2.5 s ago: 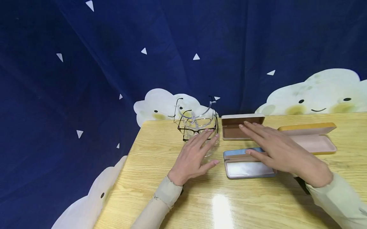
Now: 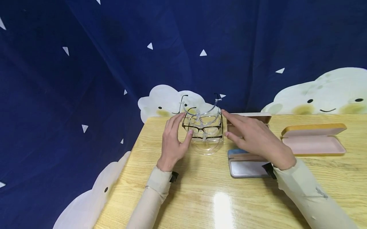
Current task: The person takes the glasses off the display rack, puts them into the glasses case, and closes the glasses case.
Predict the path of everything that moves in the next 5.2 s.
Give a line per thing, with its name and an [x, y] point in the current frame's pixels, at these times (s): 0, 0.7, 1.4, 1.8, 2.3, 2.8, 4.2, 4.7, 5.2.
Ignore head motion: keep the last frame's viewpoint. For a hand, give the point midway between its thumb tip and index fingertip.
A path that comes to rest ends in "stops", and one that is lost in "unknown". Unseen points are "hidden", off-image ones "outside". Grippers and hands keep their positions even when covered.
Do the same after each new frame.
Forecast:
thin silver metal-framed glasses: [200, 116] [200, 116] [200, 116] [200, 116] [199, 116] [199, 116] [212, 127] stops
left hand: [190, 121] [183, 118] [184, 119] [185, 119] [185, 119] [185, 119] [192, 126] stops
right hand: [225, 122] [221, 120] [218, 116] [217, 116] [217, 117] [218, 117] [235, 119] stops

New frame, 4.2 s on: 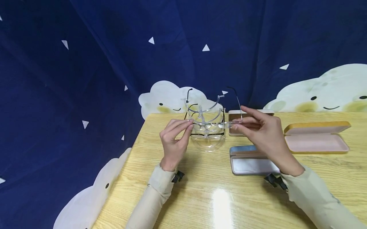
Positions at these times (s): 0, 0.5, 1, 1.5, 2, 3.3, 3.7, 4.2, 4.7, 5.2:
right hand: [238, 116] [239, 117] [239, 119] [238, 121] stops

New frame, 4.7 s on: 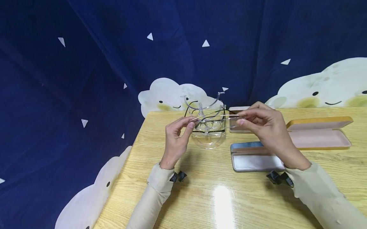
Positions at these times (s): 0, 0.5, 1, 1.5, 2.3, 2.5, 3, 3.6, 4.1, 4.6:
thin silver metal-framed glasses: [217, 116] [217, 117] [220, 119] [237, 126] [253, 146] [254, 151] [256, 156] [258, 160] stops
left hand: [197, 120] [198, 122] [200, 123] [215, 131] [231, 149] [233, 153] [237, 157] [239, 160] [237, 157] [237, 154]
right hand: [239, 119] [239, 119] [242, 119] [259, 125] [277, 146] [278, 148] [281, 153] [281, 157] [279, 161] [280, 162]

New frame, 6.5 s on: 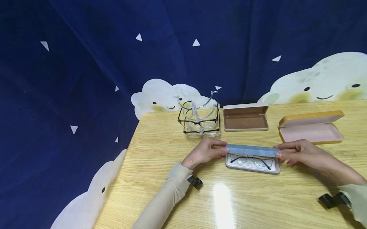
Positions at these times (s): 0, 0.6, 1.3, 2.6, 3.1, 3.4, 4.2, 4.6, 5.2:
blue glasses case: [253, 158] [253, 156] [254, 156] [240, 157] stops
left hand: [230, 147] [231, 153] [231, 153] [215, 141] [204, 132] [196, 127] [180, 120] stops
right hand: [279, 150] [274, 152] [274, 152] [262, 136] [251, 132] [244, 129] [229, 122] [221, 118] [217, 116]

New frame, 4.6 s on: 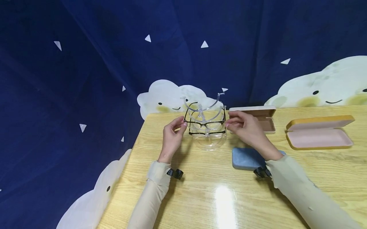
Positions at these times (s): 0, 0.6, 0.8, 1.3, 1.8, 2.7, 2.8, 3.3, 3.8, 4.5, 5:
black-framed glasses: [204, 125] [203, 125] [204, 126] [206, 131] [209, 137] [220, 149] [222, 149] [228, 146] [230, 144] [232, 143] [238, 138]
left hand: [187, 120] [186, 120] [186, 121] [188, 125] [189, 131] [197, 140] [199, 141] [206, 137] [208, 136] [211, 134] [217, 131]
right hand: [228, 119] [224, 118] [224, 119] [227, 121] [231, 125] [245, 136] [247, 137] [253, 137] [255, 142] [257, 142] [262, 136]

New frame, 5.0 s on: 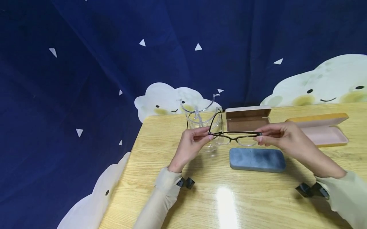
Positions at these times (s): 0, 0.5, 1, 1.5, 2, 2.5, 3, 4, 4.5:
black-framed glasses: [234, 139] [243, 128] [251, 119] [249, 120] [250, 122] [249, 124] [248, 123] [248, 123] [254, 127]
yellow glasses case with pink lining: [319, 129] [319, 129] [319, 129] [319, 129] [319, 129] [319, 129] [319, 129] [322, 130] [329, 129]
left hand: [213, 132] [225, 126] [233, 117] [237, 119] [238, 119] [241, 120] [242, 120] [239, 117] [242, 118]
right hand: [257, 136] [264, 123] [271, 115] [268, 115] [267, 119] [267, 122] [266, 121] [267, 113] [274, 116]

